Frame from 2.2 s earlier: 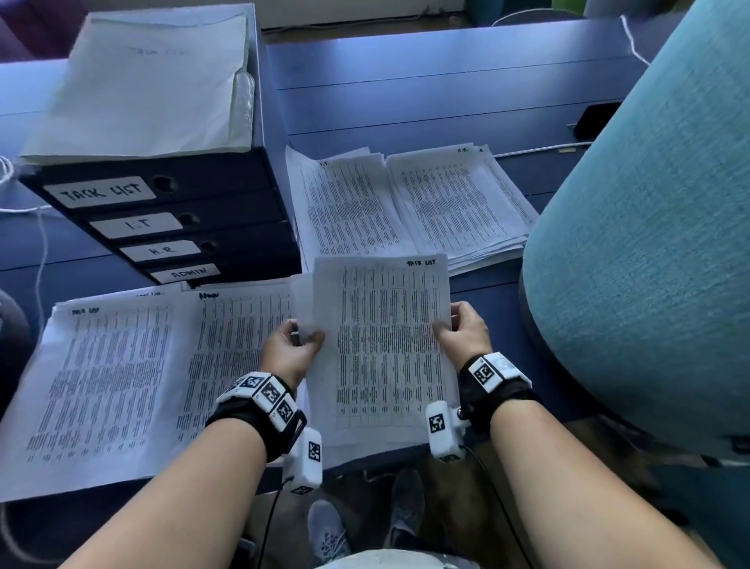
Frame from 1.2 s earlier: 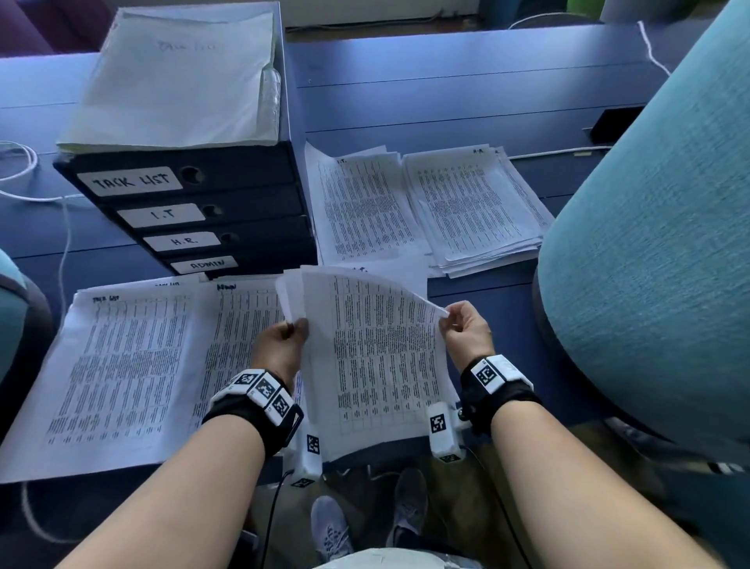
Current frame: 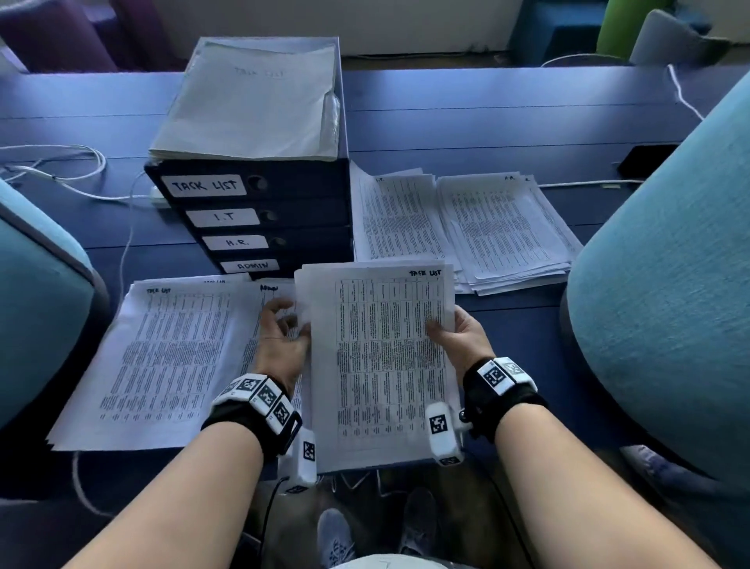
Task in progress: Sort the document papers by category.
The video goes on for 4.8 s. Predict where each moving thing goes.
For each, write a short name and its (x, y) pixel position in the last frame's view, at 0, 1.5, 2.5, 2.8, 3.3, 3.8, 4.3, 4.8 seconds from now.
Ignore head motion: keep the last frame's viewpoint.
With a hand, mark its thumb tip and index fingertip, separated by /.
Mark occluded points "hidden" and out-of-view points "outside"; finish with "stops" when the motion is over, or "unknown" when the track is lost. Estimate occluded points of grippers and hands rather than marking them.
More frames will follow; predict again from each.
printed Task List sheet: (380, 361) (205, 373) (168, 364) stops
printed I.T. sheet: hidden (322, 363) (323, 363) (319, 348) (333, 316) (413, 273) (421, 231) (410, 245)
left hand: (311, 324)/(297, 301) (178, 369)/(179, 340) (209, 396)/(224, 350) (231, 368)/(232, 338) (289, 335)/(277, 307) (341, 347)/(331, 311) (336, 369)/(334, 338) (338, 373)/(335, 338)
right hand: (424, 324)/(425, 310) (379, 349)/(373, 352) (389, 357)/(383, 356) (388, 341)/(383, 345) (395, 316)/(396, 313) (471, 324)/(469, 323) (479, 278)/(474, 268) (459, 286)/(465, 245)

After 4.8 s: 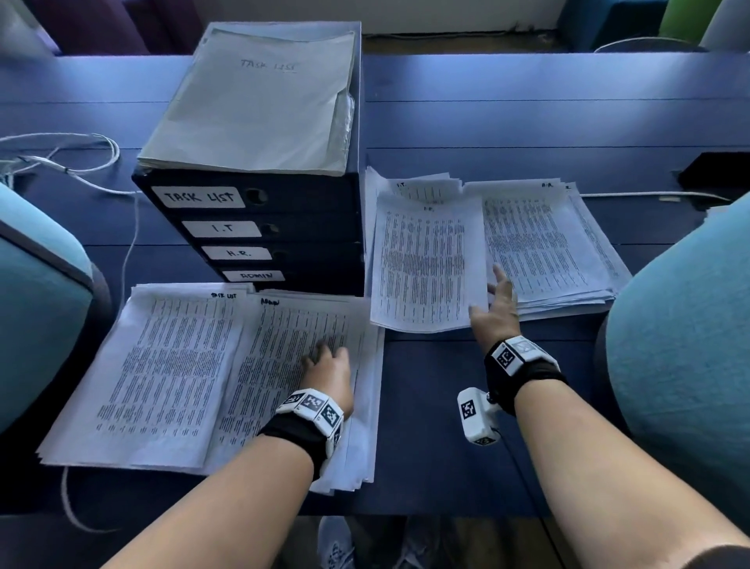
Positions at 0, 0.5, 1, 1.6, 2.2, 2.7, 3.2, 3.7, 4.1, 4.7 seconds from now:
printed I.T. sheet: (427, 263) (421, 256) (424, 257) (398, 281) stops
stack of Admin papers: (295, 381) (295, 381) (295, 381) (307, 384) (309, 387) (319, 401) (313, 397) (314, 412) (335, 329) (349, 294)
left hand: (339, 400)/(338, 358) (335, 400)/(339, 363) (339, 398)/(342, 352) (293, 389)/(280, 356) (270, 420)/(265, 364) (278, 408)/(262, 357) (274, 407)/(266, 353) (270, 389)/(250, 346) (280, 342)/(236, 302) (287, 320)/(258, 288)
right hand: (479, 312)/(489, 266) (482, 319)/(476, 288) (438, 333)/(435, 305) (402, 362)/(400, 340) (371, 384)/(386, 361) (371, 391)/(395, 359) (360, 393)/(373, 377) (352, 402)/(354, 382) (389, 348)/(396, 324) (412, 327)/(445, 304)

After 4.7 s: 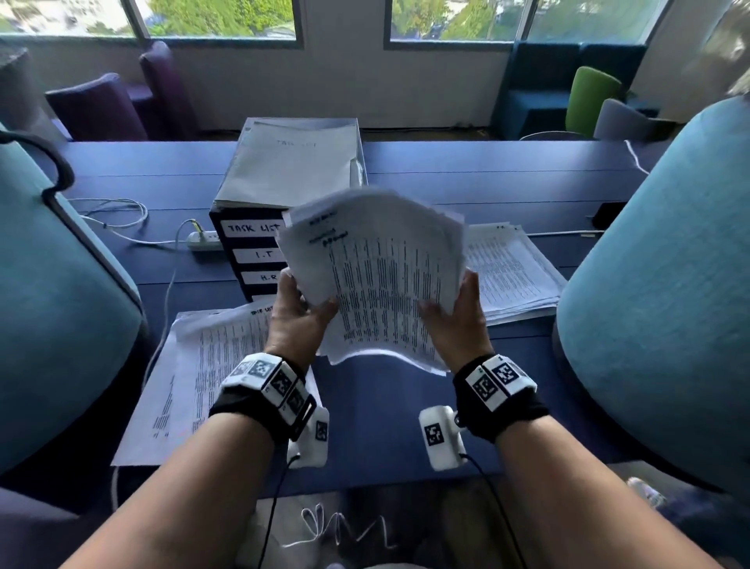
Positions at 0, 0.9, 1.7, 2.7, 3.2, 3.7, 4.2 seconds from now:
stack of Admin papers: (377, 282) (380, 298) (391, 325) (383, 302) (386, 309) (382, 314) (454, 380)
left hand: (334, 302)/(316, 277) (327, 305)/(268, 271) (327, 312)/(320, 297) (338, 300)/(336, 281) (346, 310)/(345, 292) (337, 321)/(337, 314) (418, 377)/(408, 361)
right hand: (424, 296)/(445, 278) (449, 269)/(454, 276) (456, 317)/(465, 306) (428, 282)/(446, 270) (434, 307)/(440, 297) (434, 324)/(436, 316) (509, 366)/(504, 326)

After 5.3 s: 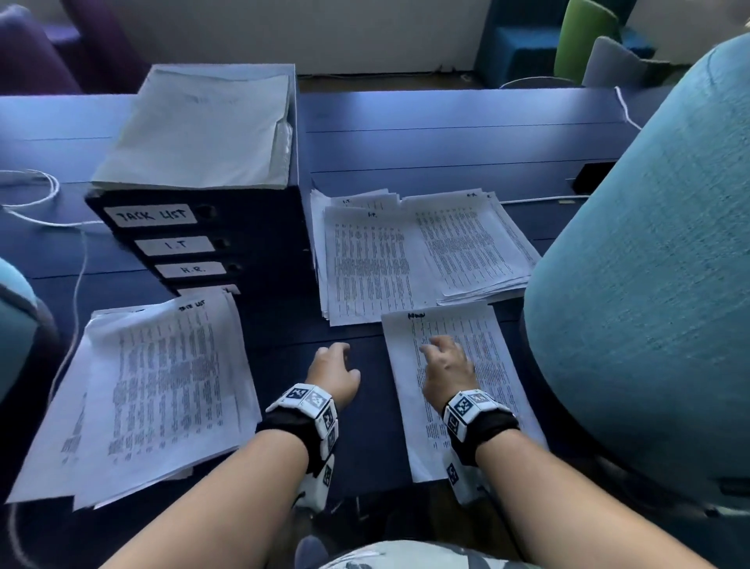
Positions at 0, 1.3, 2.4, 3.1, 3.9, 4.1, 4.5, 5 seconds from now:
stack of Admin papers: (459, 387) (453, 404) stops
stack of Task List papers: (158, 397) (219, 386) (287, 321) (292, 323) (298, 315) (299, 304) (304, 283) (358, 266)
left hand: (353, 368)/(345, 345) (159, 423)/(128, 404) (224, 359)/(213, 339) (235, 310)/(205, 295) (235, 311)/(225, 294) (236, 293)/(226, 269) (238, 288)/(228, 265) (238, 223)/(237, 191)
right hand: (436, 372)/(422, 349) (271, 399)/(280, 372) (336, 327)/(345, 313) (340, 302)/(347, 288) (348, 309)/(354, 296) (355, 294)/(355, 284) (354, 293)/(359, 286) (404, 306)/(405, 300)

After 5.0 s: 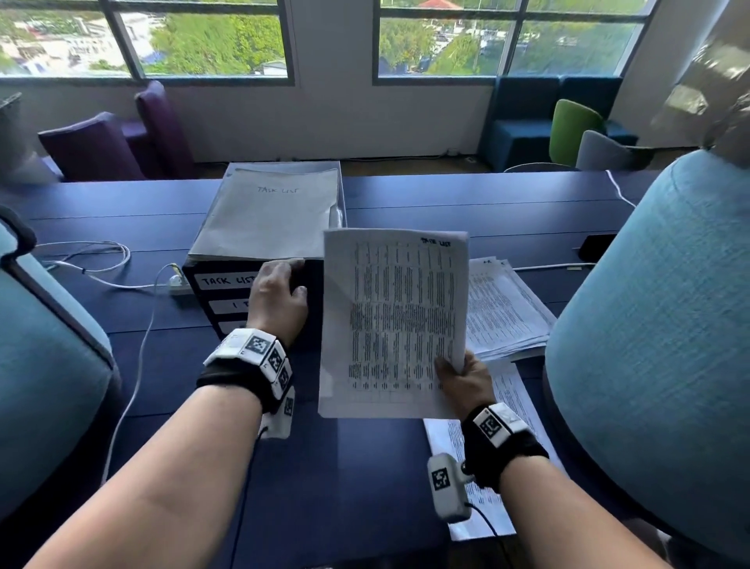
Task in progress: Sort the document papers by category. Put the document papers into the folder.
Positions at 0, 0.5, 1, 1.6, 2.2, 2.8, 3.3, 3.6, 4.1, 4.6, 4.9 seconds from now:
stack of Task List papers: (393, 324) (414, 323) (418, 318) (443, 337) (456, 378) (485, 325) (461, 325) (423, 396) (401, 412) (398, 426) hidden
Task List paper folder: (270, 214) (272, 213) (271, 224) (305, 317) (353, 408) (343, 425) (355, 446) (352, 440) (339, 450) stops
left hand: (300, 287)/(300, 262) (297, 274)/(310, 245) (307, 261)/(304, 253) (342, 405)/(339, 392) (368, 482)/(354, 484) (382, 441)/(339, 458) (351, 433)/(341, 452) (357, 441)/(347, 461) (292, 481)/(288, 437) stops
right hand: (436, 360)/(438, 353) (453, 359)/(454, 349) (455, 355)/(457, 345) (472, 380)/(474, 370) (491, 417)/(495, 402) (517, 370)/(520, 369) (498, 369)/(501, 363) (461, 430)/(456, 426) (410, 460)/(414, 451) (406, 454)/(399, 438) (396, 452)/(388, 442)

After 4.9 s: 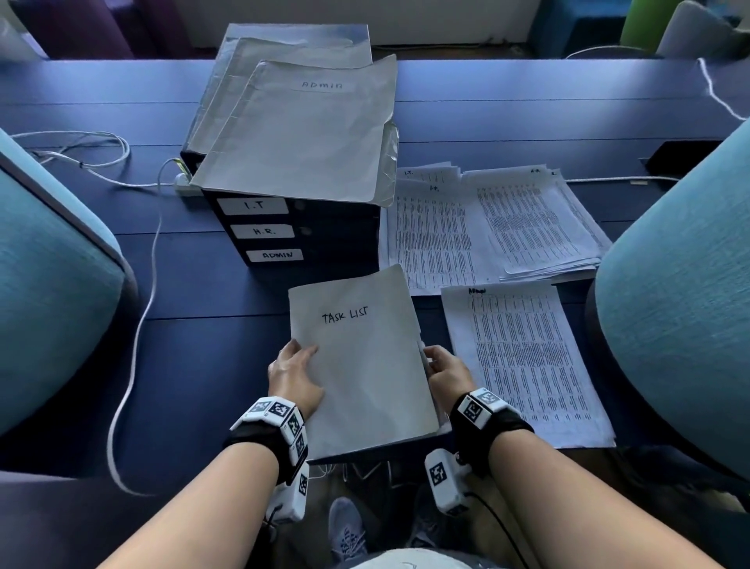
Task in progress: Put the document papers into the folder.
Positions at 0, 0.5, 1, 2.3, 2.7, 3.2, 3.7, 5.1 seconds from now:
Task List paper folder: (361, 360) (348, 367) (259, 357) (202, 349) stops
Admin paper folder: (305, 129) (305, 129) (305, 129) (305, 129) (305, 129) (315, 154) (357, 269) (342, 353)
left hand: (318, 388)/(315, 348) (304, 398)/(301, 356) (284, 380)/(276, 346) (284, 314)/(275, 297) (260, 217)/(238, 180) (317, 234)/(321, 234) (363, 317)/(363, 302) (213, 369)/(190, 328)
right hand: (422, 368)/(413, 358) (420, 374)/(417, 360) (353, 390)/(333, 364) (340, 333)/(329, 321) (412, 189)/(400, 187) (405, 186)/(403, 186) (443, 328)/(440, 315) (417, 397)/(400, 355)

